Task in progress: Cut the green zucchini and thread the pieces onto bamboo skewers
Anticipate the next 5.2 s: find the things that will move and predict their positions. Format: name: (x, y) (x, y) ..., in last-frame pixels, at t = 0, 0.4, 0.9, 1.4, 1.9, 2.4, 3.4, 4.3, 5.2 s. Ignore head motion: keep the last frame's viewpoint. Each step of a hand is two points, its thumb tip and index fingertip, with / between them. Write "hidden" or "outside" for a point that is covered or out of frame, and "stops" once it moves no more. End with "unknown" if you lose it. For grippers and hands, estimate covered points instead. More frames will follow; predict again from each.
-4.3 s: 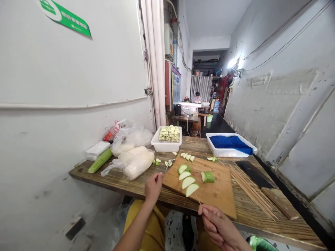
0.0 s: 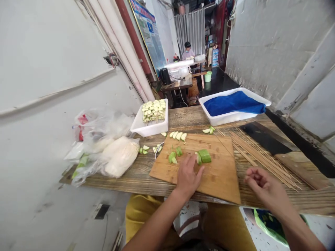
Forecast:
thin bamboo skewer: (232, 156) (226, 182) (205, 203) (194, 192) (194, 193) (192, 189) (191, 187) (191, 184) (206, 179)
large half-moon zucchini slice: (197, 158) (194, 157) (177, 157) (173, 160) (175, 162) (180, 159) (182, 161) (186, 167) (204, 172)
left hand: (202, 168)/(199, 156) (191, 159)/(193, 152) (175, 156)/(175, 154) (170, 159)/(172, 157) (172, 159)/(174, 158) (178, 157)/(179, 156) (179, 158)/(180, 158) (183, 164)/(183, 164) (182, 154)/(180, 148)
right hand: (245, 176)/(247, 175) (231, 190)/(225, 181) (209, 213)/(202, 201) (208, 218)/(199, 203) (208, 219)/(200, 202) (191, 192)/(187, 191) (188, 188)/(185, 189) (189, 184)/(187, 189) (206, 180)/(202, 184)

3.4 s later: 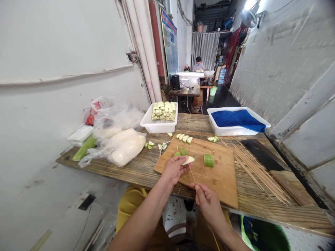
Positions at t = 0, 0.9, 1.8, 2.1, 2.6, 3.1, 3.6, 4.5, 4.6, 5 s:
thin bamboo skewer: (196, 184) (196, 181) (210, 179) (212, 179) (210, 184) (206, 184) (206, 184) (225, 184) stops
large half-moon zucchini slice: (188, 160) (191, 167) (208, 173) (211, 174) (208, 178) (204, 179) (204, 180) (224, 179) stops
half-moon zucchini slice: hidden hidden (184, 150) (185, 151) (189, 146) (188, 148) (187, 149) (187, 152) stops
left hand: (188, 157)/(189, 157) (190, 163)/(189, 163) (186, 155)/(186, 150) (187, 156)/(186, 149) (190, 144)/(189, 145) (187, 146)/(189, 148) (187, 147)/(189, 148) (209, 167)/(209, 150) (210, 167)/(209, 152) (206, 165)/(205, 152)
right hand: (195, 184)/(189, 186) (195, 181)/(191, 187) (211, 180)/(205, 184) (213, 180)/(207, 185) (211, 185)/(206, 189) (207, 187)/(200, 190) (206, 187)/(200, 191) (227, 186)/(220, 188) stops

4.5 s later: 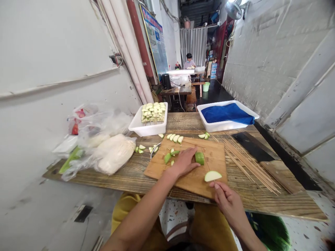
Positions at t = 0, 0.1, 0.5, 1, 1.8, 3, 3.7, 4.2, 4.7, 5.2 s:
thin bamboo skewer: (215, 181) (215, 181) (214, 182) (199, 190) (198, 192) (197, 192) (194, 185) (201, 176) (198, 181) (197, 186)
large half-moon zucchini slice: (213, 176) (213, 176) (212, 177) (197, 185) (196, 187) (194, 187) (192, 180) (199, 171) (196, 177) (195, 181)
large half-moon zucchini slice: (197, 158) (196, 158) (193, 158) (181, 153) (180, 155) (182, 158) (186, 164) (195, 163) (191, 169) (189, 174)
left hand: (200, 165)/(199, 148) (200, 165)/(199, 150) (197, 164)/(195, 151) (178, 151)/(184, 151) (178, 153)/(181, 153) (180, 155)/(182, 155) (184, 161)/(186, 162) (181, 156)/(180, 148) (179, 151)/(180, 150) (177, 151)/(179, 151)
right hand: (215, 184)/(210, 186) (215, 185)/(210, 186) (214, 185)/(209, 186) (200, 194)/(195, 197) (198, 195)/(193, 199) (195, 194)/(191, 200) (193, 186)/(189, 192) (200, 177)/(196, 181) (199, 184)/(194, 187) (198, 189)/(193, 192)

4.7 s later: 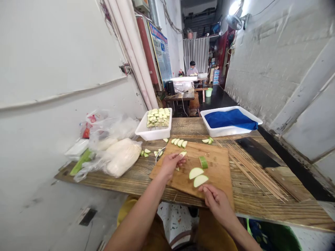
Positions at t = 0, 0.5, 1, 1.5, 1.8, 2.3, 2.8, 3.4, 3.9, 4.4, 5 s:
thin bamboo skewer: (203, 185) (201, 190) (202, 190) (203, 192) (203, 193) (201, 185) stops
large half-moon zucchini slice: (200, 181) (199, 185) (200, 185) (200, 187) (201, 188) (199, 180) (203, 177) (203, 178) (203, 178) (202, 179) (201, 180)
large half-moon zucchini slice: (196, 173) (194, 178) (195, 178) (195, 180) (195, 180) (195, 171) (199, 170) (198, 170) stops
half-moon zucchini slice: (183, 154) (182, 155) (183, 155) (185, 158) (186, 160) (193, 165) (196, 164) (195, 165) (195, 165) (194, 166) (193, 167)
left hand: (183, 155)/(184, 154) (181, 155)/(183, 155) (181, 156)/(183, 156) (184, 157)/(184, 157) (185, 159)/(185, 159) (194, 164)/(193, 164) (170, 162)/(167, 157) (173, 164)/(172, 163) (172, 165)/(172, 164) (172, 162)/(173, 163) (179, 160)/(178, 163)
right hand: (203, 188)/(199, 191) (202, 193)/(197, 196) (203, 193)/(198, 196) (203, 194)/(198, 199) (203, 196)/(199, 200) (201, 187)/(197, 191) (205, 184)/(201, 188) (205, 184)/(201, 188) (206, 185)/(202, 189) stops

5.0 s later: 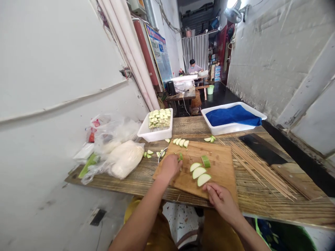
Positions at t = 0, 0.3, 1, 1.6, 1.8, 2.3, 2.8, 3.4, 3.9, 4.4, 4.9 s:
thin bamboo skewer: (206, 184) (205, 185) (198, 191) (198, 191) (198, 192) (199, 192) (199, 192) (199, 192) (199, 193) (198, 189) (195, 188)
large half-moon zucchini slice: (204, 180) (203, 181) (196, 188) (195, 187) (196, 187) (197, 188) (197, 188) (196, 188) (197, 189) (196, 184) (193, 184)
large half-moon zucchini slice: (199, 172) (198, 174) (190, 180) (190, 180) (191, 180) (191, 181) (191, 181) (191, 181) (191, 181) (192, 177) (188, 176)
half-moon zucchini slice: (195, 167) (194, 168) (186, 174) (186, 174) (186, 174) (187, 175) (186, 175) (186, 175) (187, 175) (187, 171) (184, 170)
small half-moon zucchini slice: (179, 158) (179, 157) (177, 158) (178, 159) (179, 159) (179, 159) (179, 159) (180, 160) (181, 162) (186, 164) (182, 164)
left hand: (181, 161)/(180, 163) (178, 157)/(179, 155) (175, 159)/(178, 157) (177, 159)/(179, 157) (177, 159)/(179, 157) (177, 159)/(179, 157) (177, 159)/(179, 157) (179, 161)/(180, 160) (180, 162)/(181, 160) (186, 164)/(186, 163) (183, 159)/(185, 161)
right hand: (207, 187)/(204, 192) (206, 189)/(202, 193) (199, 194)/(196, 201) (199, 194)/(196, 200) (199, 194)/(197, 200) (200, 195)/(196, 200) (200, 195)/(197, 200) (199, 194)/(196, 200) (199, 196)/(196, 202) (199, 191)/(196, 196) (196, 192)/(193, 198)

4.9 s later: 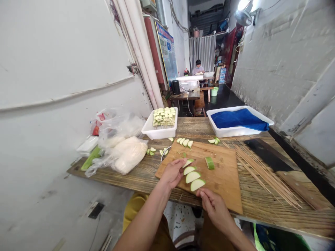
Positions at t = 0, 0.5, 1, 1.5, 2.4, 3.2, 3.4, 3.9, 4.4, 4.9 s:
thin bamboo skewer: (199, 189) (207, 183) (207, 181) (208, 181) (207, 182) (202, 187) stops
large half-moon zucchini slice: (197, 185) (205, 179) (205, 177) (205, 177) (206, 178) (199, 183) stops
large half-moon zucchini slice: (193, 176) (200, 171) (201, 170) (201, 170) (201, 171) (193, 176) stops
half-moon zucchini slice: (189, 170) (197, 165) (198, 164) (198, 165) (198, 165) (189, 171) stops
small half-moon zucchini slice: (187, 163) (196, 160) (196, 160) (196, 160) (196, 161) (187, 166) stops
left hand: (188, 159)/(190, 160) (172, 156)/(171, 153) (179, 163)/(179, 160) (181, 163)/(183, 159) (179, 161)/(182, 159) (179, 157)/(180, 156) (179, 157)/(180, 156) (179, 157)/(179, 156) (180, 157)/(181, 156) (182, 159)/(182, 158)
right hand: (201, 192)/(197, 198) (208, 185)/(204, 190) (209, 182)/(206, 188) (208, 183)/(206, 188) (208, 183)/(206, 188) (203, 190)/(200, 196) stops

